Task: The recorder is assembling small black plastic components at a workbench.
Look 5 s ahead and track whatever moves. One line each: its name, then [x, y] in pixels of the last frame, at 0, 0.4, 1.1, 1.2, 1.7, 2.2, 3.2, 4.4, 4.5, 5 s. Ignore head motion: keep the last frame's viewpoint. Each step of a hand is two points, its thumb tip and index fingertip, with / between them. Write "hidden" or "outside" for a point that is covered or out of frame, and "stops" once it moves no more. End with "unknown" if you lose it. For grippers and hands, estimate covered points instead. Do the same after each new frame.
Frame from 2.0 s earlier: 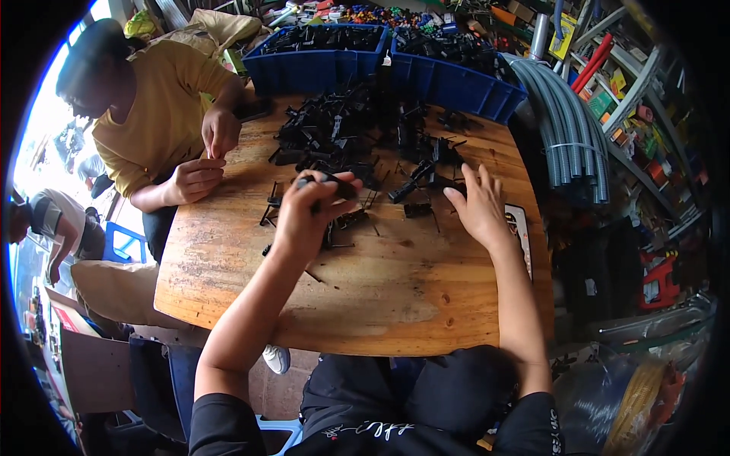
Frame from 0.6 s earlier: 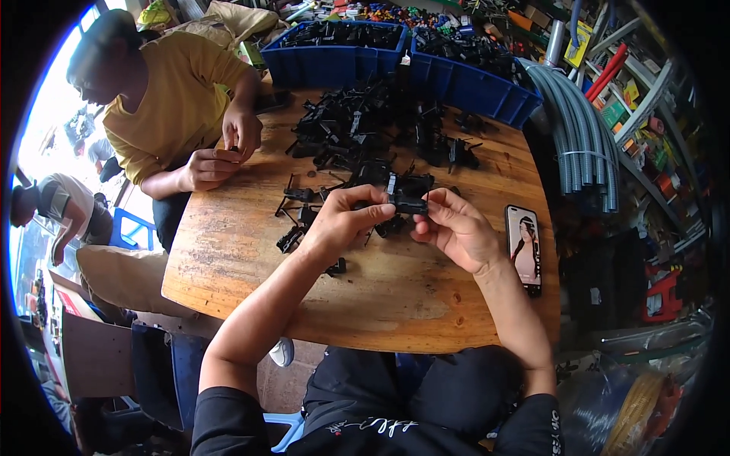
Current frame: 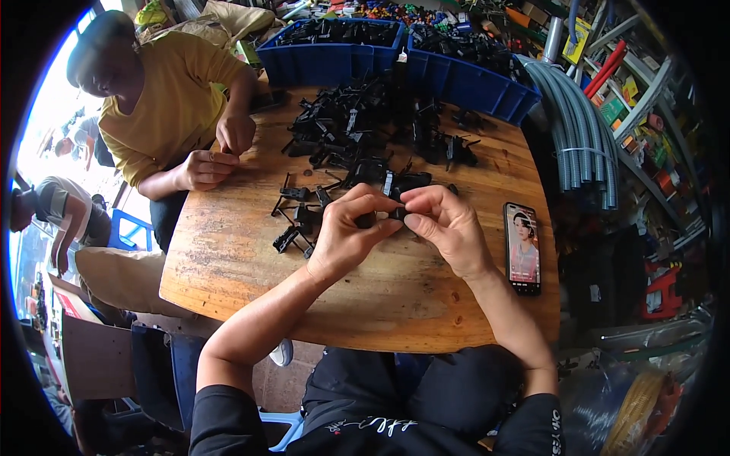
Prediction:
handful of black plastic parts: [365, 220] [373, 232] [373, 220] [373, 217] [283, 163] [350, 217] [313, 207] [364, 224] stops
black plastic part with pins: [397, 213] [409, 225] [413, 221] [416, 214] hidden hidden hidden hidden hidden hidden
black plastic part with pins: hidden [316, 246] [316, 246] [316, 246] [319, 246] [376, 199] [410, 187] [391, 214] stops
left hand: [396, 227]/[395, 210] [402, 233]/[398, 215] [402, 220]/[398, 216] [401, 218]/[394, 212] [279, 140]/[278, 140] [363, 178]/[374, 185] [338, 219]/[348, 196] [393, 225]/[388, 208] stops
right hand: [411, 216]/[405, 206] [418, 211]/[414, 215] [405, 227]/[406, 206] [403, 220]/[405, 204] [334, 269]/[327, 249] [394, 221]/[392, 202] [421, 206]/[418, 182] [402, 214]/[402, 209] stops

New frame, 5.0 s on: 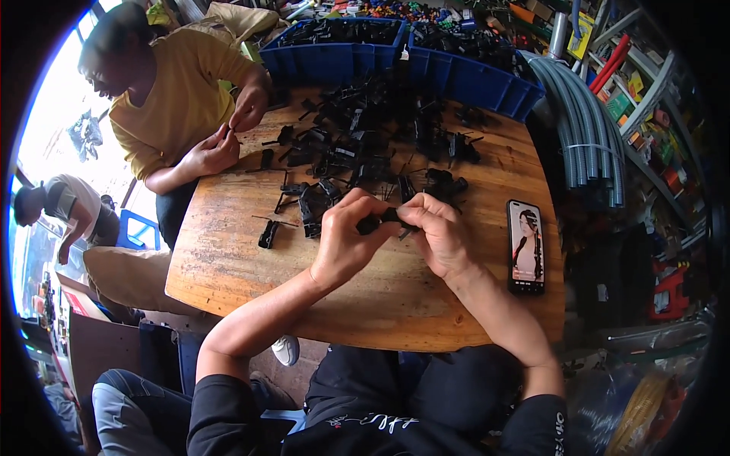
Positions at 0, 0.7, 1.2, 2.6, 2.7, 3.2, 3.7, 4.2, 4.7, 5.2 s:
handful of black plastic parts: [366, 226] [364, 241] [362, 231] [362, 228] [363, 220] [367, 242] [359, 211] [383, 94] [396, 37] hidden
black plastic part with pins: hidden hidden [426, 208] [401, 221] [401, 219] [391, 213] hidden hidden hidden hidden
left hand: [395, 227]/[386, 209] [390, 218]/[386, 221] [378, 202]/[371, 210] [393, 225]/[390, 213] [393, 220]/[389, 209] [395, 215]/[390, 214] [384, 209]/[377, 192] [394, 215]/[374, 156] [387, 225]/[396, 194] [388, 219]/[402, 193]
right hand: [404, 208]/[400, 210] [395, 225]/[393, 203] [427, 221]/[427, 195] [409, 211]/[400, 214] [411, 213]/[400, 209] [399, 228]/[395, 199] [393, 205]/[375, 212] [369, 159]/[341, 165] [410, 20]/[391, 24] [367, 44]/[366, 38]

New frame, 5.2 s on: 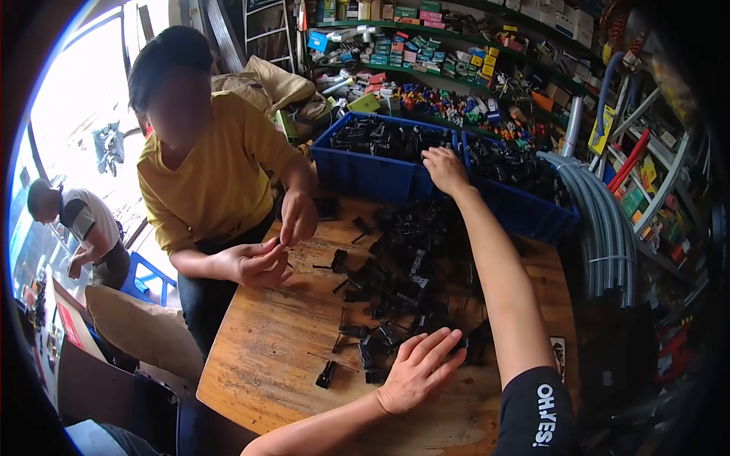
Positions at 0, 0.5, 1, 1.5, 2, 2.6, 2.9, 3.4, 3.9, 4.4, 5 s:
black plastic part with pins: hidden hidden [466, 341] [456, 379] [467, 373] [462, 374] [457, 376] [449, 370] [436, 349] [423, 373] [428, 386]
black plastic part with pins: hidden hidden hidden hidden hidden hidden hidden [504, 361] [499, 345] [473, 378] [463, 384]
left hand: [443, 368]/[464, 352] [437, 362]/[453, 348] [439, 358]/[447, 345] [450, 366]/[455, 364] [457, 380]/[454, 367] [454, 374]/[452, 368] [448, 368]/[445, 371] [454, 379]/[447, 373] [421, 344]/[423, 346] [452, 376]/[450, 368] [452, 388]/[453, 372]
right hand: [422, 161]/[420, 152] [477, 220]/[476, 210] [471, 354]/[456, 345] [475, 384]/[469, 384] [489, 369]/[488, 354] [466, 386]/[464, 372] [451, 397]/[467, 368] [452, 379]/[460, 369] [492, 332]/[500, 324] [490, 372]/[481, 366] [466, 384]/[468, 381]

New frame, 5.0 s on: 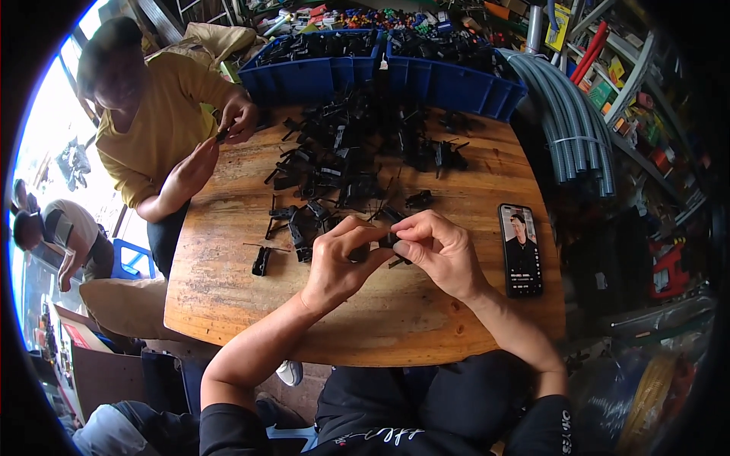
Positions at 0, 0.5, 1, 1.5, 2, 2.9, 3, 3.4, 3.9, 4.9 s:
black plastic part with pins: [358, 253] [357, 253] [354, 242] [367, 254] [327, 218] [351, 238] [349, 240] [358, 256] hidden hidden
black plastic part with pins: [419, 199] [419, 199] [419, 199] [419, 199] [411, 208] [395, 229] [383, 226] [384, 238] [364, 228] hidden
left hand: [388, 254]/[384, 235] [389, 259]/[386, 240] [386, 239]/[379, 234] [400, 254]/[390, 250] [358, 214]/[346, 215] [382, 234]/[382, 232] [383, 237]/[381, 232] [388, 250]/[380, 234] [356, 221]/[358, 223] [364, 207]/[354, 209]
right hand: [400, 246]/[402, 243] [405, 245]/[400, 240] [398, 253]/[398, 229] [401, 256]/[399, 230] [404, 208]/[405, 189] [408, 225]/[401, 210] [396, 235]/[391, 224] [395, 236]/[388, 238] [385, 258]/[380, 216] [417, 235]/[406, 217]

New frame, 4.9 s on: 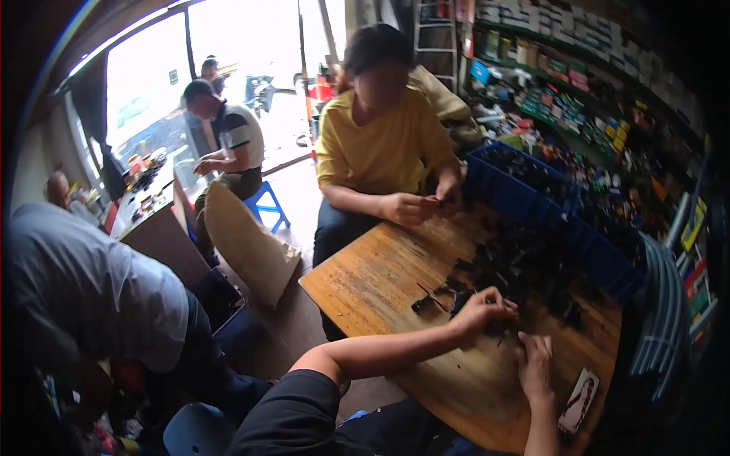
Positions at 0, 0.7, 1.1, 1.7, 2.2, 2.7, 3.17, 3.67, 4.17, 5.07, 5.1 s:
black plastic part with pins: hidden [481, 347] [494, 334] [490, 335] [475, 340] [490, 328] [478, 312] [494, 337] [482, 345] [486, 322] [486, 322]
black plastic part with pins: hidden hidden hidden hidden hidden [547, 352] [532, 346] [517, 340] [517, 339] [508, 342] [509, 343]
left hand: [506, 310]/[499, 307] [508, 325]/[510, 327] [514, 350]/[513, 338] [508, 345]/[507, 333] [507, 324]/[502, 327] [508, 337]/[502, 333] [492, 301]/[490, 293] [510, 351]/[514, 335] [511, 335]/[508, 336] stops
right hand: [519, 350]/[521, 333] [521, 340]/[527, 328] [534, 333]/[537, 322] [517, 338]/[511, 338] [508, 354]/[521, 327] [506, 344]/[514, 331] [530, 358]/[524, 347] [534, 330]/[534, 335] [531, 335]/[534, 328] [510, 354]/[515, 339] [505, 360]/[517, 335]

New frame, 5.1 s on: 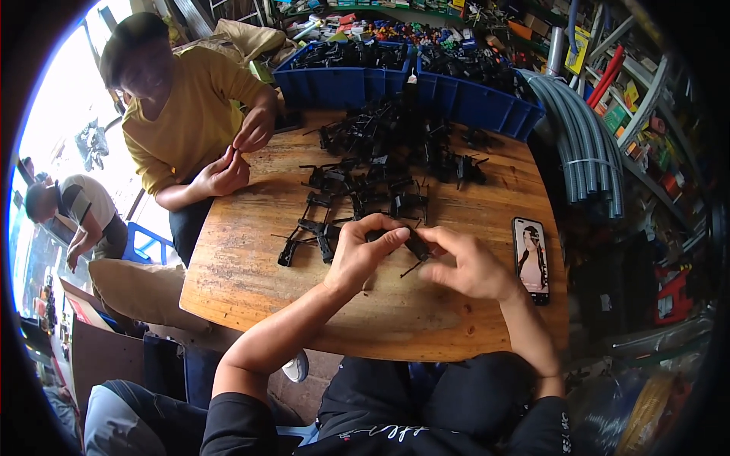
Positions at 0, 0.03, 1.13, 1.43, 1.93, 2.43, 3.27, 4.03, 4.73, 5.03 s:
black plastic part with pins: [374, 236] [374, 236] [387, 237] [371, 195] hidden hidden hidden hidden hidden hidden
black plastic part with pins: hidden hidden hidden hidden hidden hidden [399, 236] [433, 242] [419, 242] [419, 247]
left hand: [409, 235]/[403, 234] [406, 233]/[403, 235] [412, 236]/[390, 188] [381, 208]/[347, 154] [401, 236]/[409, 204] [392, 232]/[405, 207] [383, 217]/[388, 199] [418, 250]/[418, 244] [413, 244]/[410, 235] [411, 240]/[412, 246]
right hand: [422, 259]/[419, 238] [421, 267]/[419, 233] [387, 196]/[364, 201] [378, 154]/[355, 164] [389, 25]/[388, 31] [392, 61]/[396, 61] [421, 244]/[412, 234] [443, 228]/[441, 217] [428, 246]/[423, 242] [425, 261]/[420, 227]

